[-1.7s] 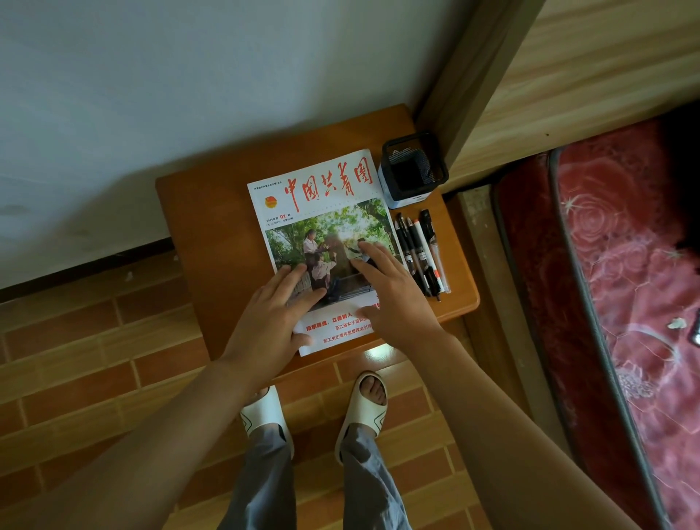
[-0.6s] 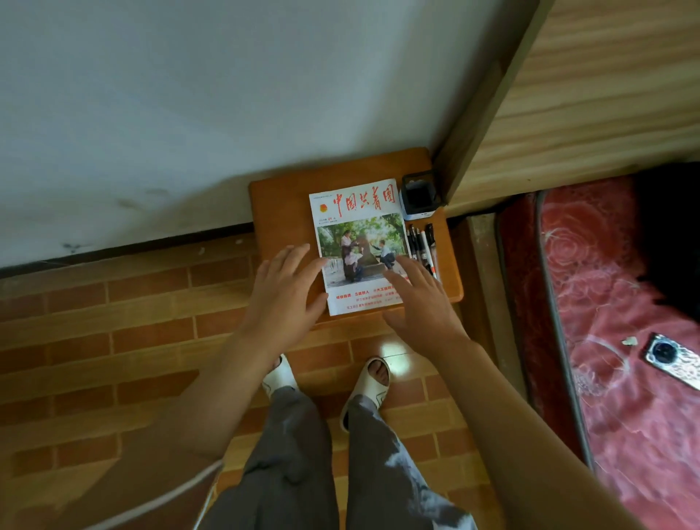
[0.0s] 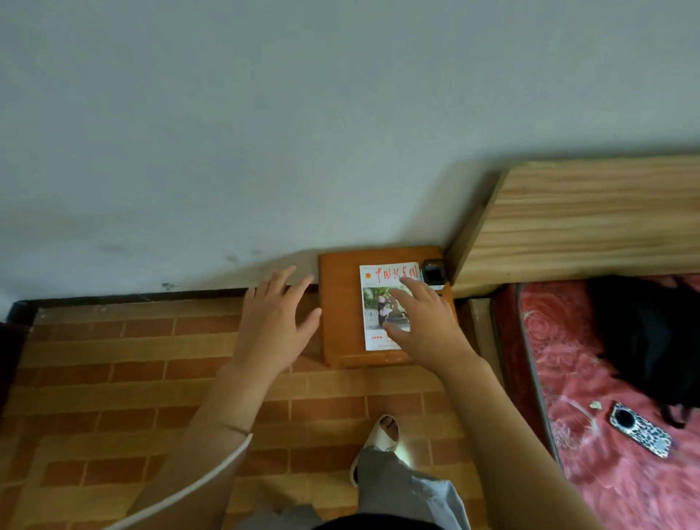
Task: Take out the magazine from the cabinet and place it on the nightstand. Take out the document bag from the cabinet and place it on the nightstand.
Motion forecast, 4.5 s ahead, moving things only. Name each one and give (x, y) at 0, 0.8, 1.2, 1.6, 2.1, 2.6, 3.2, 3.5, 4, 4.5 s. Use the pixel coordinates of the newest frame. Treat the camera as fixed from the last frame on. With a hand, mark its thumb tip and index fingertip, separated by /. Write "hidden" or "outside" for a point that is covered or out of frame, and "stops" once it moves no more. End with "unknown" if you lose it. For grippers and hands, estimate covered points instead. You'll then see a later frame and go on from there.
left hand: (319, 307)/(309, 274) outside unknown
right hand: (384, 320)/(390, 285) outside outside outside unknown

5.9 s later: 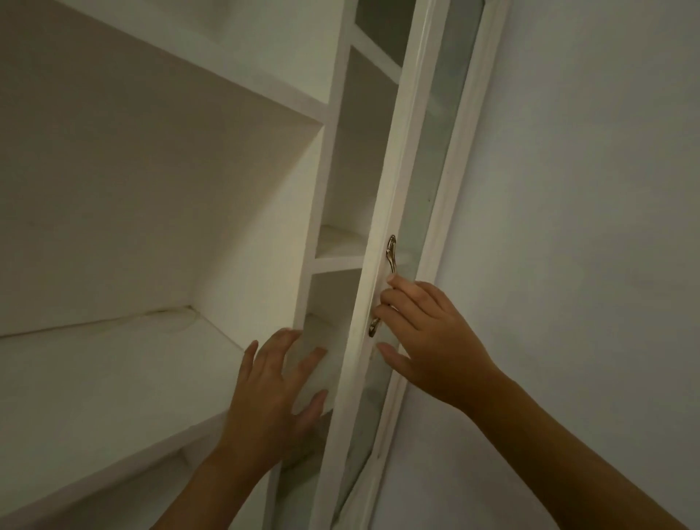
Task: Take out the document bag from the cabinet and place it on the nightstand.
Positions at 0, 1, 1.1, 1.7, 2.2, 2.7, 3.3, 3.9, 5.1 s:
white-framed glass cabinet door: (408, 246) (489, 275) (494, 276) (495, 276) (488, 270) (483, 269) (449, 395) stops
left hand: (328, 390)/(321, 350) (496, 425)/(498, 379) (505, 424)/(509, 379) (554, 412)/(560, 371) (553, 395)/(557, 363) (549, 396)/(550, 364) (424, 419)/(425, 387) (351, 484)/(354, 447) (302, 494)/(286, 472)
right hand: (378, 340)/(377, 303) (534, 387)/(536, 341) (545, 386)/(549, 341) (602, 379)/(607, 339) (610, 361)/(614, 329) (605, 362)/(610, 333) (494, 397)/(494, 366) (390, 431)/(387, 401) (321, 471)/(311, 448)

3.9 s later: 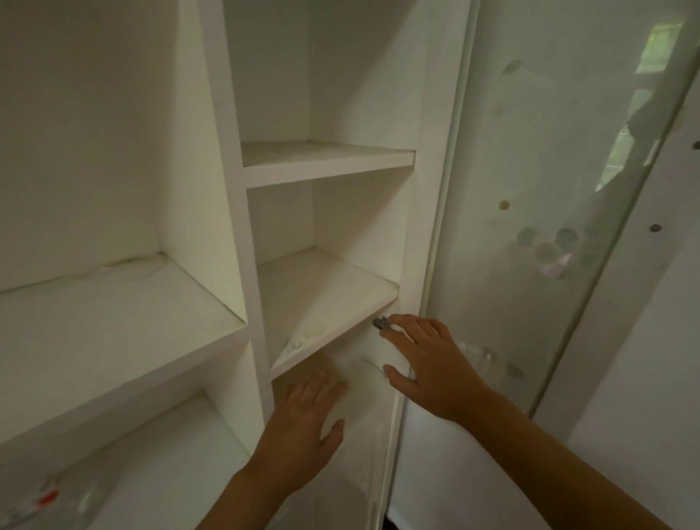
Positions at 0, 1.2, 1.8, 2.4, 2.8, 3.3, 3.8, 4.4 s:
pale yellow document bag: (304, 377) (308, 383) (327, 394) (330, 400) (346, 416) (347, 418) (352, 428) (351, 461)
left hand: (344, 420)/(349, 382) (318, 421)/(302, 402) (360, 453)/(342, 435) (332, 428)/(308, 417) (352, 447)/(326, 438) (349, 445)/(323, 434) (361, 468)/(335, 450) (354, 508)/(327, 484)
right hand: (385, 364)/(383, 331) (337, 399)/(327, 378) (370, 423)/(357, 404) (354, 407)/(350, 384) (371, 421)/(364, 403) (367, 420)/(360, 394) (372, 440)/(363, 411) (373, 476)/(362, 436)

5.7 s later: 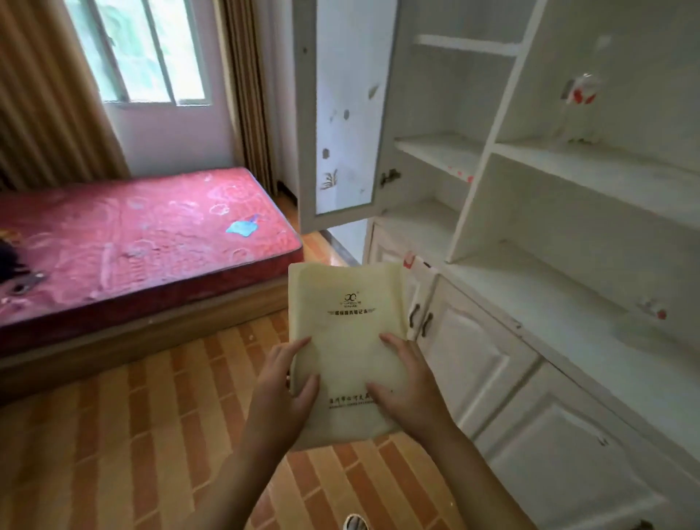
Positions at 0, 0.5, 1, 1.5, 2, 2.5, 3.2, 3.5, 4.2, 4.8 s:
pale yellow document bag: (348, 352) (141, 334) (28, 322) outside outside outside outside outside outside outside
left hand: (317, 378)/(311, 340) (111, 365)/(91, 338) outside outside outside outside outside outside outside outside
right hand: (372, 387)/(381, 336) (178, 343)/(171, 311) (71, 319)/(52, 295) outside outside outside outside outside outside outside

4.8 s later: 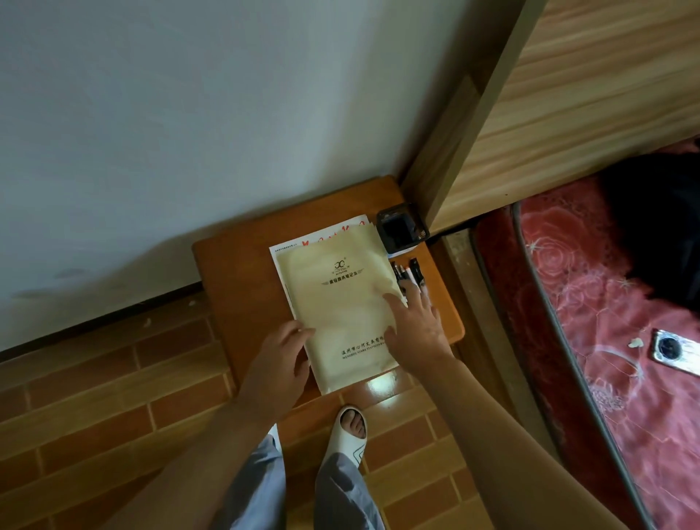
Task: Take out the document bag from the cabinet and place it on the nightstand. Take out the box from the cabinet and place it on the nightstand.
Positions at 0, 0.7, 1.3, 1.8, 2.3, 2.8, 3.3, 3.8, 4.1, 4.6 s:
left hand: (308, 360)/(313, 330) (319, 377)/(324, 333) (293, 365)/(280, 301) outside unknown
right hand: (389, 327)/(384, 294) (386, 342)/(385, 297) (405, 360)/(411, 294) (371, 502)/(394, 262) unknown

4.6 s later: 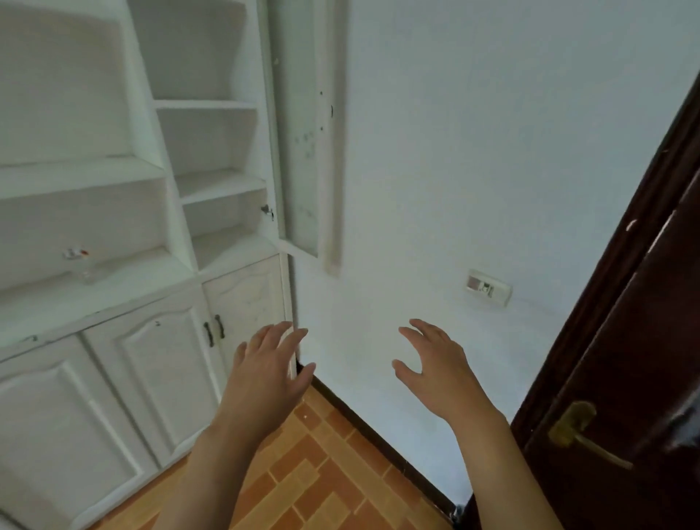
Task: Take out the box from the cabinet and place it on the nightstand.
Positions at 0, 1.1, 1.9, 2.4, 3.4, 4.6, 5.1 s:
left hand: (313, 362)/(304, 326) (181, 242)/(175, 223) (191, 137)/(184, 117) (162, 63)/(157, 40) outside stops
right hand: (395, 356)/(401, 325) (238, 230)/(243, 211) (234, 141)/(233, 124) (207, 72)/(205, 51) outside outside outside

